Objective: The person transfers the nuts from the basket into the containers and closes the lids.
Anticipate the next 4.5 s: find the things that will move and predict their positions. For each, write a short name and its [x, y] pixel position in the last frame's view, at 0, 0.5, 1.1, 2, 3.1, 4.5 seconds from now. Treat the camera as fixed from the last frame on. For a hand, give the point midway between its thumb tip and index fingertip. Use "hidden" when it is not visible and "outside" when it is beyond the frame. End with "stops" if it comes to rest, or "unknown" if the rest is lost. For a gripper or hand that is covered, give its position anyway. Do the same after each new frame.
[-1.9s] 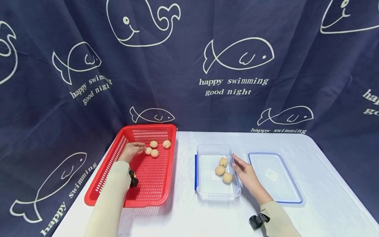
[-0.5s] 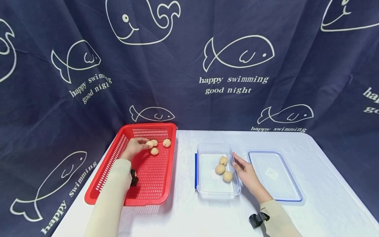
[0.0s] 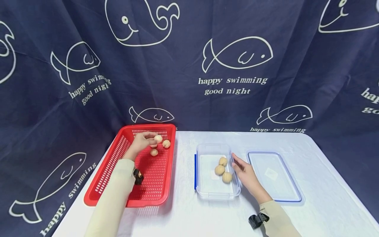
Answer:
walnut: [158, 139] [172, 133] [194, 136] [226, 170] [229, 187] [228, 189]
left hand: [160, 139] [175, 134] [197, 137] [230, 171] [233, 189] [235, 141]

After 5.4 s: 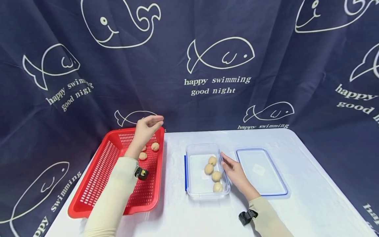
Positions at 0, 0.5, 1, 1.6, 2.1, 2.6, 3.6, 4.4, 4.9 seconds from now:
walnut: [143, 156] [143, 156] [143, 156] [143, 157] [144, 156] [145, 149] [172, 132] [197, 142] [204, 151]
left hand: [166, 121] [151, 129] [147, 145] [147, 154] [147, 154] [148, 147] [175, 132] [200, 141] [207, 150]

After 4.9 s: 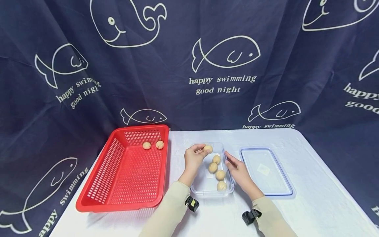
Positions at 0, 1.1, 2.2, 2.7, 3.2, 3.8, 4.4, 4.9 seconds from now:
walnut: [208, 149] [217, 158] stops
walnut: [160, 145] [160, 145] [160, 145] [160, 145] [160, 145] [159, 147] [157, 141] [156, 132]
left hand: [211, 149] [214, 149] [166, 123] [162, 134] [162, 142] [162, 148] [159, 143] [159, 133]

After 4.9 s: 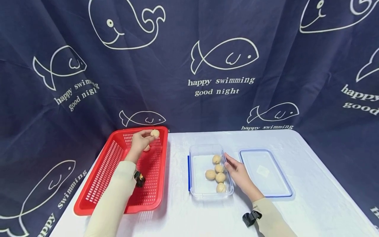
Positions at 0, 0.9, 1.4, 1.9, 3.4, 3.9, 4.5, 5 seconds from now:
walnut: [155, 134] [177, 130] [198, 143] [210, 157] [209, 163] stops
left hand: [158, 134] [180, 131] [201, 145] [214, 159] [212, 163] [210, 158] [212, 133] [193, 112]

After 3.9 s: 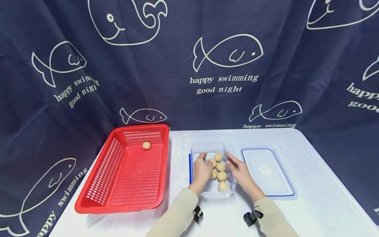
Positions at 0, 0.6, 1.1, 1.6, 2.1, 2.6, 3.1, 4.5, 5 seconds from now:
left hand: [212, 157] [214, 131] [195, 111] [165, 109] [147, 122] [144, 136] [150, 145] stops

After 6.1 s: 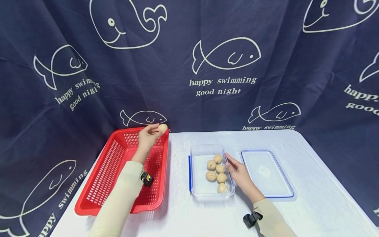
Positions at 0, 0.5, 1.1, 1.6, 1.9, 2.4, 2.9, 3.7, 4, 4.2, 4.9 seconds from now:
walnut: [163, 128] [178, 124] [201, 138] [210, 164] [212, 174] [214, 178] [214, 190] stops
left hand: [165, 129] [181, 125] [204, 140] [213, 165] [215, 176] [217, 180] [215, 180] [241, 170] [257, 175] [259, 180] [262, 185]
right hand: [230, 159] [230, 159] [230, 158] [230, 159] [230, 158] [230, 159] [230, 158] [250, 155] [271, 159] [281, 164] [288, 174]

